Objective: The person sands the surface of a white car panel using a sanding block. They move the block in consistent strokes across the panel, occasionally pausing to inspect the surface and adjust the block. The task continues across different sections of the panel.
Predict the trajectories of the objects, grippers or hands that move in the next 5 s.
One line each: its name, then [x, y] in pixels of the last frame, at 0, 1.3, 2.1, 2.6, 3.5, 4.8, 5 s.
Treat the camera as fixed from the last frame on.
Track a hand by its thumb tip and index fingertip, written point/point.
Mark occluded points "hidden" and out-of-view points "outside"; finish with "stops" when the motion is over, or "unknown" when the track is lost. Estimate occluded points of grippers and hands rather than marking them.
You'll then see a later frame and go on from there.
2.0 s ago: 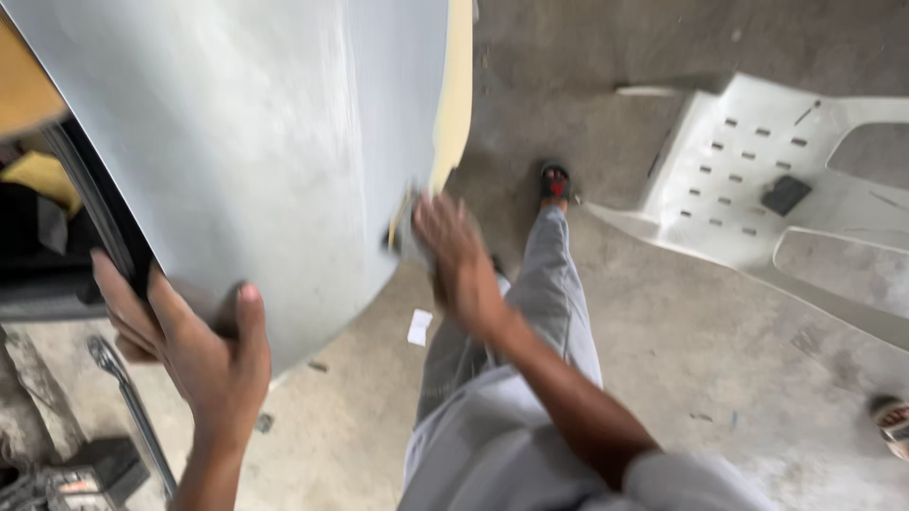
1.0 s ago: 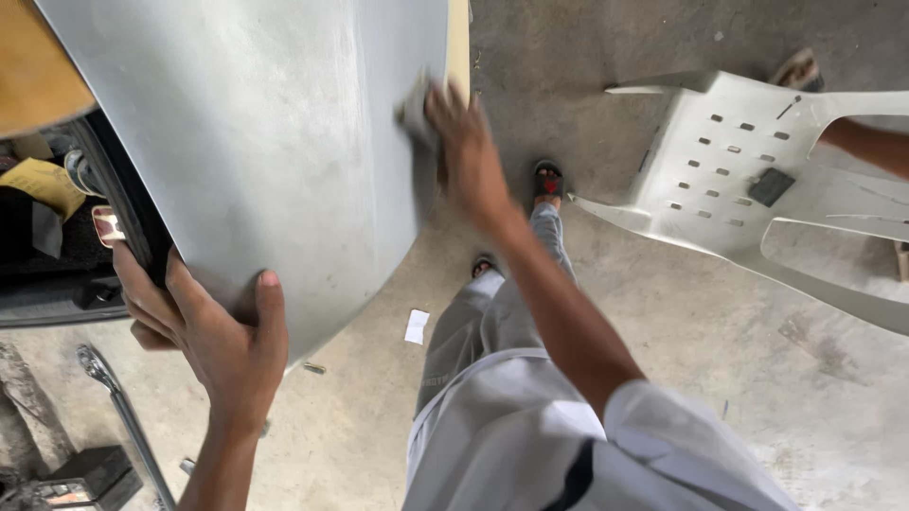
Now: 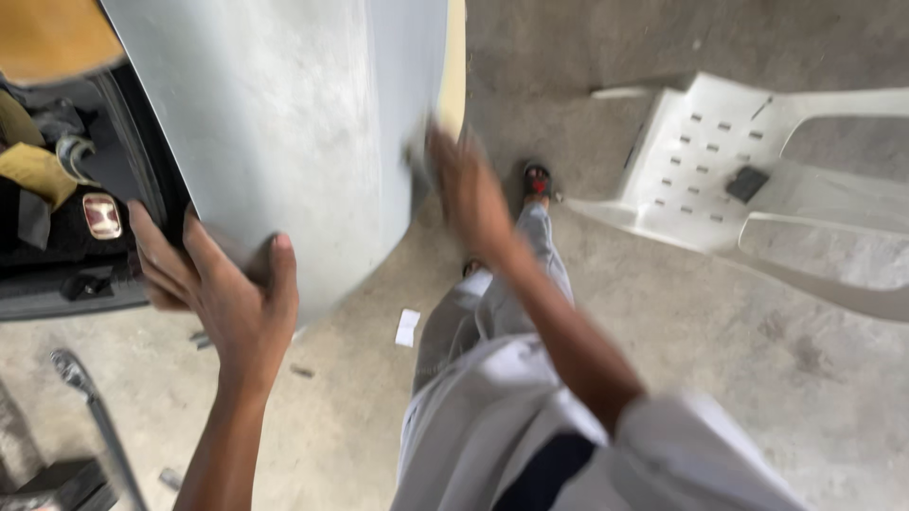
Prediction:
sanding block wrapped in grey sandpaper: [422, 159] [417, 197] [435, 122] [405, 213] [417, 221] [422, 251] [446, 255]
left hand: [287, 240]/[194, 218] [285, 250]/[189, 223] [300, 241]/[213, 215] [307, 214]/[220, 186] [316, 188]/[232, 162] [319, 138]/[259, 87] [409, 116]/[366, 46]
right hand: [446, 181]/[427, 146] [450, 208]/[425, 166] [449, 130]/[434, 112] [439, 209]/[408, 159] [444, 210]/[416, 150] [450, 234]/[413, 205] [496, 278]/[460, 251]

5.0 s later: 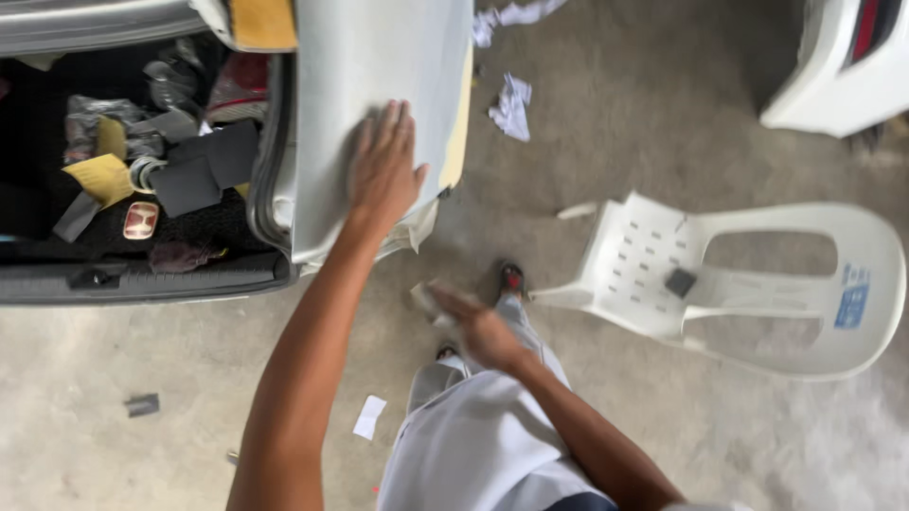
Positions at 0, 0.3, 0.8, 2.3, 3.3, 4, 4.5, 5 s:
sanding block wrapped in grey sandpaper: [432, 302] [615, 305] [565, 244] [404, 320] [528, 164] [532, 185] [412, 239] [413, 217]
left hand: [424, 176]/[403, 126] [422, 218]/[399, 168] [396, 241]/[380, 188] [335, 244]/[314, 202] [513, 171]/[507, 185] [511, 169]/[488, 175] [275, 217]/[225, 212] [288, 190]/[236, 176]
right hand: [474, 330]/[444, 299] [612, 315]/[609, 293] [562, 249]/[561, 258] [445, 299]/[414, 281] [539, 149]/[524, 150] [532, 180]/[517, 182] [411, 220]/[400, 205] [433, 200]/[408, 178]

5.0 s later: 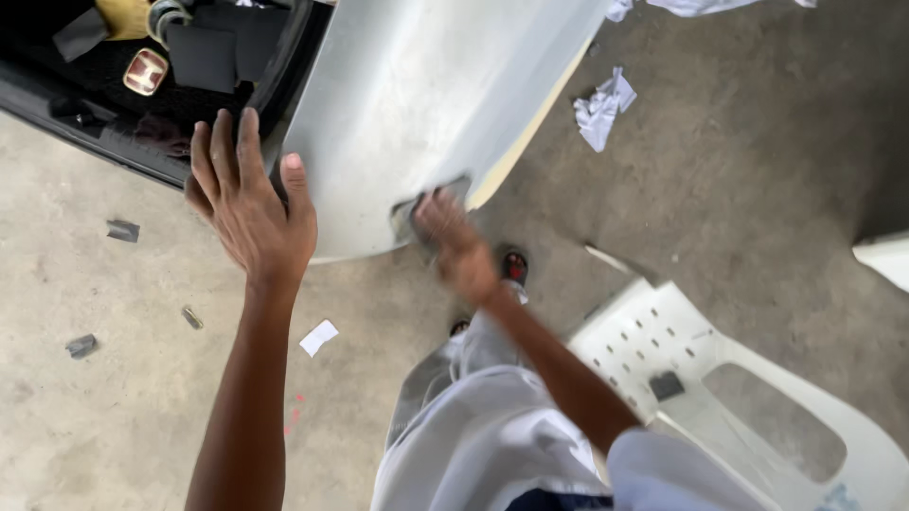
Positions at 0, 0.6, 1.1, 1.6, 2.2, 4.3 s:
sanding block wrapped in grey sandpaper: [428, 212] [538, 49] [415, 235] [432, 227] [530, 93] [504, 52]
left hand: [291, 146]/[243, 102] [286, 153]/[246, 103] [273, 162]/[238, 117] [273, 175]/[246, 132] [271, 178]/[233, 137] [250, 198]/[206, 157]
right hand: [456, 203]/[441, 168] [502, 112]/[543, 54] [423, 211]/[434, 211] [473, 158]/[472, 155] [536, 93]/[540, 95] [502, 46]/[491, 84]

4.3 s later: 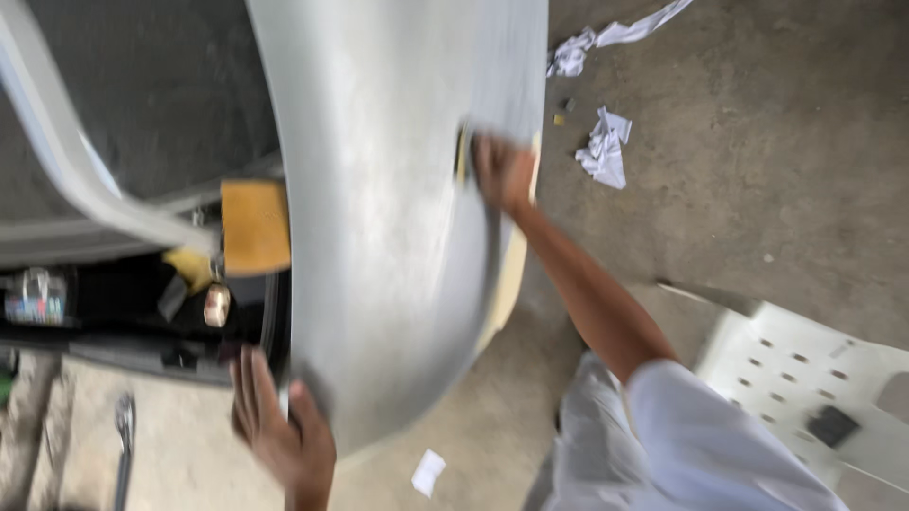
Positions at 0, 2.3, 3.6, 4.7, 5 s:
sanding block wrapped in grey sandpaper: [476, 153] [419, 287] [451, 290] [383, 295] [367, 296]
left hand: [293, 379]/[253, 356] [455, 406]/[423, 406] [463, 278]/[430, 317] unknown
right hand: [472, 150]/[476, 183] [446, 238]/[421, 265] outside outside outside

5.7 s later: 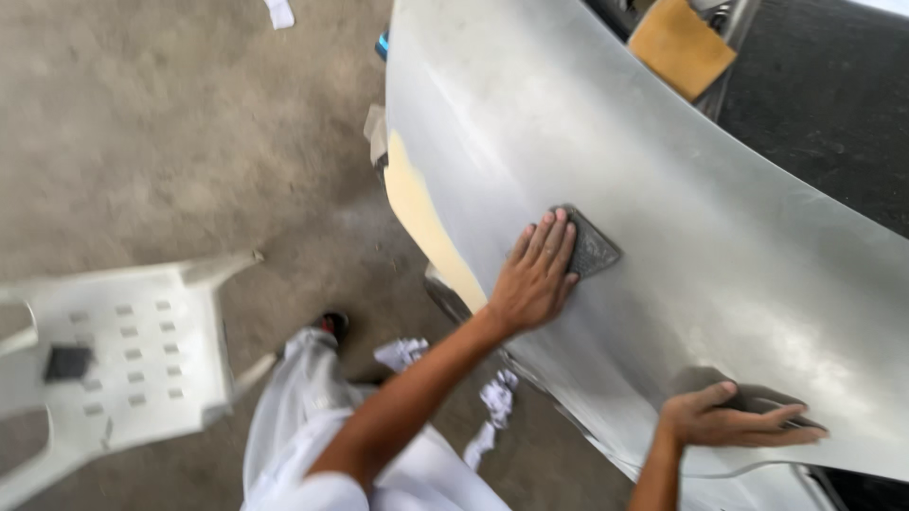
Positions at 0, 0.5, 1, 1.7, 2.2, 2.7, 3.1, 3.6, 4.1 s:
sanding block wrapped in grey sandpaper: [579, 246] [559, 197] [496, 85] [528, 218] [538, 228] [496, 118] [535, 203] [433, 78] [450, 92]
left hand: [544, 205]/[538, 157] [508, 135]/[494, 89] [492, 121]/[472, 77] [532, 217]/[513, 172] [537, 240]/[510, 190] [503, 149]/[471, 96] [535, 229]/[511, 174] [480, 129]/[436, 74] [477, 105]/[428, 57]
right hand: [731, 377]/[799, 399] [735, 388]/[806, 410] [740, 398]/[815, 418] [745, 399]/[816, 420] [747, 397]/[817, 417] [742, 393]/[816, 413] [743, 409]/[814, 429] [743, 401]/[821, 419] [761, 403]/[840, 431]

